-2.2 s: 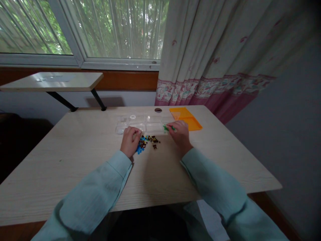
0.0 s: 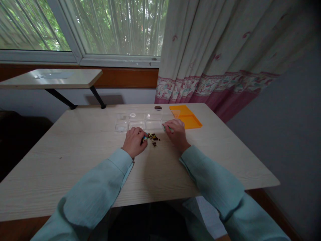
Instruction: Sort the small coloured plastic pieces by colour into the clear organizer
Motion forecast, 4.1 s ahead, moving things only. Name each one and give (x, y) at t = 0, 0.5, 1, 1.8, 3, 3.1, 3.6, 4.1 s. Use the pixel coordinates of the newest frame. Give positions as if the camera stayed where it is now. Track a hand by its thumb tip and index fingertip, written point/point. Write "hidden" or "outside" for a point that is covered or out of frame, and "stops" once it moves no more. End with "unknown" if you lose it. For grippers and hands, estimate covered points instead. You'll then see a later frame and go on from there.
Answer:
left hand: (146, 140)/(147, 137) (148, 140)/(147, 138) (148, 139)/(147, 138) (145, 134)/(145, 135) (144, 133)/(147, 133) (142, 132)/(145, 132) stops
right hand: (166, 126)/(163, 126) (165, 126)/(163, 127) (165, 126)/(163, 126) (152, 136)/(151, 133) (156, 131)/(156, 131) (163, 126)/(163, 127) (172, 123)/(171, 122) (173, 122)/(172, 122)

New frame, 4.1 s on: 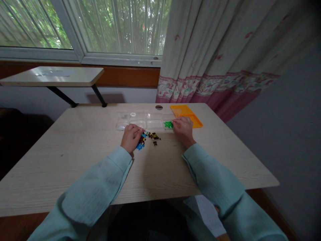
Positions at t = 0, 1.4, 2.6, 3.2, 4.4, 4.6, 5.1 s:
left hand: (142, 130)/(144, 131) (140, 138)/(141, 136) (141, 139)/(142, 137) (141, 139)/(143, 136) (144, 137)/(143, 137) (143, 134)/(143, 135) (146, 133)/(147, 136)
right hand: (173, 122)/(172, 122) (172, 122)/(172, 122) (172, 122)/(171, 122) (172, 122)/(171, 122) (171, 122)/(170, 122) (170, 123)/(169, 123) (150, 137)/(147, 134)

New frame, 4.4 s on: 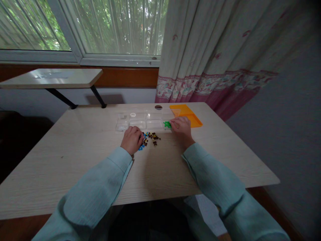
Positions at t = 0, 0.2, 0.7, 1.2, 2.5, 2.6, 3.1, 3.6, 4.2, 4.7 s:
left hand: (144, 137)/(143, 137) (143, 134)/(143, 135) (146, 133)/(147, 136) (147, 133)/(147, 136) (143, 131)/(145, 132) (145, 132)/(146, 133) (152, 138)/(156, 135) (150, 138)/(153, 136) (150, 140)/(152, 138) (152, 139)/(151, 139)
right hand: (171, 122)/(170, 122) (170, 122)/(169, 122) (150, 137)/(147, 134) (150, 137)/(148, 135) (177, 119)/(174, 118) (177, 119)/(173, 119) (172, 120)/(170, 119) stops

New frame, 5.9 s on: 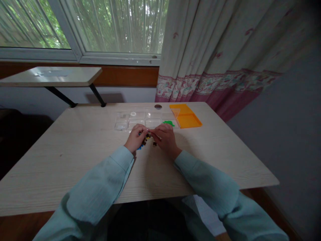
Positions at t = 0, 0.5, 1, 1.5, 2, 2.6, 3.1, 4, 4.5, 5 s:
left hand: (148, 130)/(148, 134) (148, 129)/(148, 133) (145, 127)/(147, 130) (146, 128)/(147, 130) (153, 136)/(155, 132) (151, 135)/(153, 134) (153, 135)/(153, 135) (149, 128)/(149, 131) (149, 129)/(149, 131) (143, 127)/(145, 127)
right hand: (151, 133)/(149, 132) (154, 132)/(152, 131) (174, 120)/(172, 120) (174, 120)/(173, 120) (170, 120)/(169, 121) (169, 120)/(168, 122) (170, 120)/(168, 122) (153, 131)/(151, 128) (153, 133)/(150, 131) (177, 118)/(176, 119)

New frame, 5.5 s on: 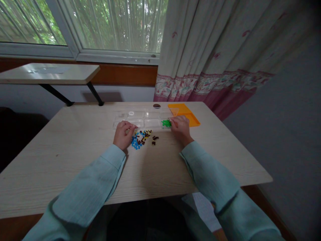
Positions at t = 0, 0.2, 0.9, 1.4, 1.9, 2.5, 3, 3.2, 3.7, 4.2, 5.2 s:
left hand: (134, 126)/(137, 127) (134, 126)/(137, 128) (137, 134)/(141, 130) (138, 148)/(141, 133) (140, 145)/(143, 132) (144, 143)/(146, 133) (143, 137)/(146, 130) (143, 137)/(147, 132) (135, 135)/(140, 132) (138, 138)/(141, 134) (144, 139)/(147, 136)
right hand: (171, 121)/(169, 120) (172, 120)/(170, 119) (166, 122)/(163, 122) (158, 132)/(152, 130) (155, 136)/(147, 131) (155, 137)/(148, 135) (158, 134)/(150, 134) (158, 133)/(152, 134) (153, 138)/(149, 135) (151, 140)/(147, 136) (154, 132)/(153, 133)

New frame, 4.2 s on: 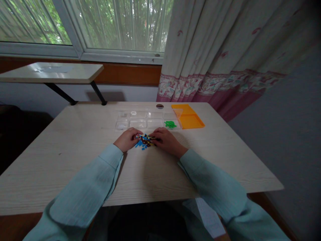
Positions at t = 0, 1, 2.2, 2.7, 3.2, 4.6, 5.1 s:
left hand: (140, 138)/(143, 135) (146, 140)/(150, 137) (136, 134)/(140, 133) (141, 140)/(143, 138) (141, 139)/(144, 138) (145, 135)/(143, 135) (147, 136)/(146, 136)
right hand: (153, 141)/(150, 137) (157, 133)/(155, 135) (162, 129)/(160, 130) (179, 118)/(176, 117) (177, 118)/(175, 118) (151, 139)/(149, 136) (150, 139)/(149, 139)

